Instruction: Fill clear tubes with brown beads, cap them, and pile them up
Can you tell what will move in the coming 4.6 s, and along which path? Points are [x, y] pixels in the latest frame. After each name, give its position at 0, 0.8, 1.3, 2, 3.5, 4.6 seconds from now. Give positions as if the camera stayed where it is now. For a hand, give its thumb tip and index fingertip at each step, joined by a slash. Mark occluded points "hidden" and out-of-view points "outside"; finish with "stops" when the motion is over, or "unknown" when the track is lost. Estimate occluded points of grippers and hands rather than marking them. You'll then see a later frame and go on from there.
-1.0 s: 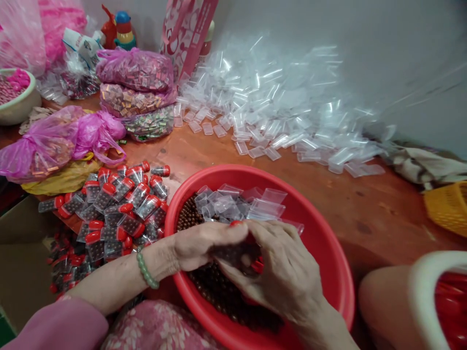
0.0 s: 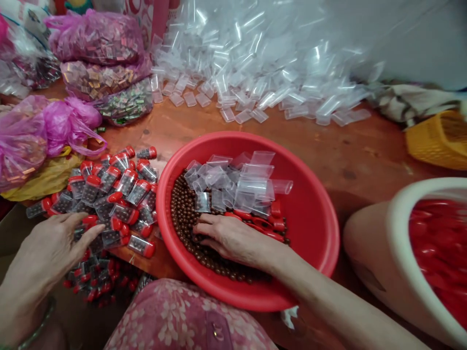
clear tube of brown beads: hidden [200, 196] [204, 205] [209, 204] [212, 194] [215, 212]
right hand: [204, 238]/[196, 238] [220, 200]/[215, 196] [202, 210]/[202, 200] [217, 217]/[216, 204] [249, 203]/[230, 192] [255, 216]/[249, 213]

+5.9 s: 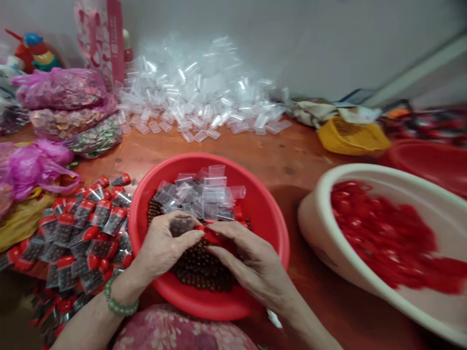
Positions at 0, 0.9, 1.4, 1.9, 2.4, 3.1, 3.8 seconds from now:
clear tube of brown beads: [182, 227] [189, 227] [198, 238] [198, 241] [197, 239] [198, 246] [201, 245]
red plastic cap: [210, 234] [210, 229] [209, 225] [203, 228] [200, 229] [203, 233] [204, 233]
left hand: [206, 232]/[202, 228] [210, 234]/[206, 229] [223, 252]/[226, 247] [223, 254]/[207, 259] [220, 248]/[211, 261] [219, 258]/[206, 268] [230, 264]/[205, 269]
right hand: [213, 247]/[207, 231] [216, 245]/[208, 233] [218, 232]/[214, 222] [211, 241]/[202, 227] [192, 249]/[191, 216] [208, 238]/[198, 233] [209, 240]/[202, 238]

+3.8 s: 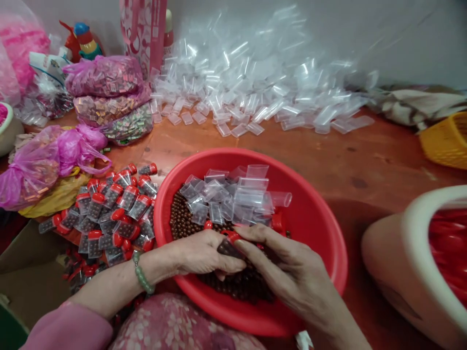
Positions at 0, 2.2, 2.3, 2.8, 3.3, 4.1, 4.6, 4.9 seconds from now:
clear tube of brown beads: [228, 249] [89, 239] hidden hidden hidden hidden hidden hidden
red plastic cap: [233, 237] [100, 230] hidden hidden hidden hidden hidden hidden
clear tube of brown beads: hidden hidden hidden hidden hidden [202, 221] [200, 225] [201, 236]
red plastic cap: hidden [203, 244] [202, 247] [224, 218] [246, 220] [231, 225] [213, 219] [208, 235]
left hand: [264, 277]/[230, 275] [92, 231]/[101, 228] [101, 228]/[93, 212] [194, 232]/[197, 229] [202, 214]/[206, 214] [204, 230]/[207, 218] [195, 208]/[201, 209] [197, 213]/[201, 220]
right hand: [239, 246]/[231, 242] [217, 240]/[202, 235] [209, 240]/[198, 243] [219, 226]/[223, 230] [227, 223]/[231, 223] [209, 229]/[203, 224] [206, 223]/[211, 227] [203, 243]/[209, 244]

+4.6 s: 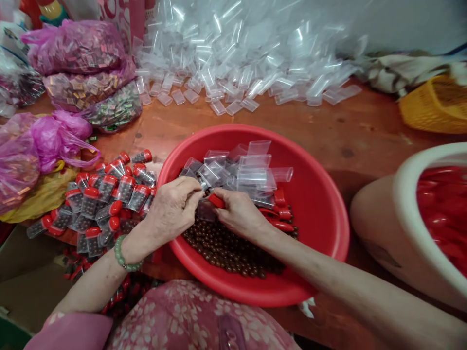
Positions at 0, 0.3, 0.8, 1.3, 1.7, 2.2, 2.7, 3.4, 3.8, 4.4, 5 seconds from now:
clear tube of brown beads: [206, 209] [207, 220] [209, 239] [220, 224] [217, 218] [203, 205] [200, 200] [207, 198] [206, 201] [212, 207] [210, 209]
red plastic cap: [217, 201] [212, 217] [219, 213] [229, 207] [224, 218] [220, 230] [239, 196] [231, 203] [239, 195] [253, 179] [216, 193]
left hand: [200, 192]/[206, 192] [202, 196]/[207, 204] [220, 263]/[223, 233] [227, 232]/[238, 225] [226, 231]/[240, 216] [216, 218]/[215, 195] [224, 210]/[215, 200] [240, 202]/[222, 198] [235, 208]/[218, 200] [239, 212]/[230, 206] [251, 219]/[231, 214]
right hand: [210, 206]/[216, 209] [207, 226]/[214, 227] [197, 225]/[197, 230] [211, 220]/[222, 220] [215, 215]/[217, 223] [218, 240]/[220, 239] [240, 194]/[220, 190] [243, 207]/[216, 199] [246, 208]/[223, 213] [249, 185]/[252, 168] [219, 196]/[219, 192]

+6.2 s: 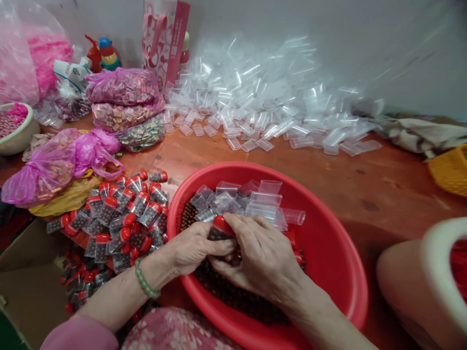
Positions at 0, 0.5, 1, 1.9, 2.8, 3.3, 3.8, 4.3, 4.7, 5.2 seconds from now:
clear tube of brown beads: [218, 235] [206, 239] [181, 242] [109, 214] stops
red plastic cap: [223, 225] [207, 223] [181, 229] [121, 207] stops
clear tube of brown beads: hidden hidden hidden [227, 235] [225, 260] [223, 248] [224, 244] [213, 234] [212, 222] [210, 220]
left hand: [246, 245]/[233, 253] [219, 204]/[223, 226] [184, 208]/[194, 243] [203, 223]/[210, 220] [234, 301]/[229, 250] [228, 254]/[238, 249] [233, 256]/[239, 248] [223, 244]/[225, 229] [225, 233]/[225, 218] [224, 231]/[224, 218]
right hand: [213, 247]/[216, 215] [206, 245]/[212, 213] [216, 255]/[212, 215] [226, 231]/[225, 226] [218, 250]/[222, 253] [227, 237]/[223, 233] [233, 228]/[237, 233] [240, 254]/[239, 259] [274, 260]/[264, 263] [261, 264]/[263, 271]

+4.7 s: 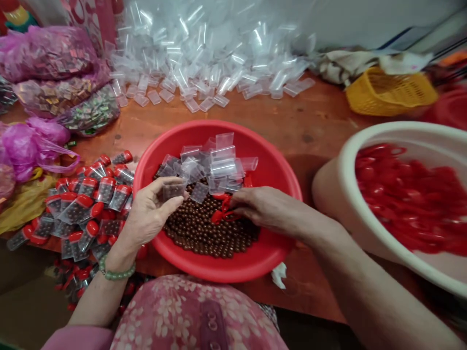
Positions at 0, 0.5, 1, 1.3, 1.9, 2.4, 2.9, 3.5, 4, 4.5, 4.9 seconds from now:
clear tube of brown beads: [172, 191] [172, 190] [170, 194] [170, 194] [191, 211] [188, 209] [187, 207] [185, 216] [186, 214] [184, 216] [181, 214]
red plastic cap: [225, 202] [221, 198] [219, 201] [218, 199] [201, 202] [191, 199] [189, 196] [187, 200] [191, 200] [192, 199] [183, 197]
left hand: [185, 198]/[184, 183] [185, 196]/[184, 184] [184, 197]/[185, 188] [184, 198]/[183, 190] [207, 219]/[209, 210] [202, 216]/[204, 212] [202, 213]/[200, 212] [191, 193]/[194, 214] [188, 189]/[190, 212] [171, 186]/[200, 220] [170, 184]/[209, 200]
right hand: [237, 208]/[230, 213] [228, 215]/[230, 220] [222, 202]/[215, 200] [223, 206]/[217, 189] [213, 208]/[206, 202] [204, 207]/[192, 203] [201, 202]/[194, 201] [197, 209]/[187, 212] [206, 213]/[197, 197] [182, 232]/[180, 191] [176, 215]/[175, 185]

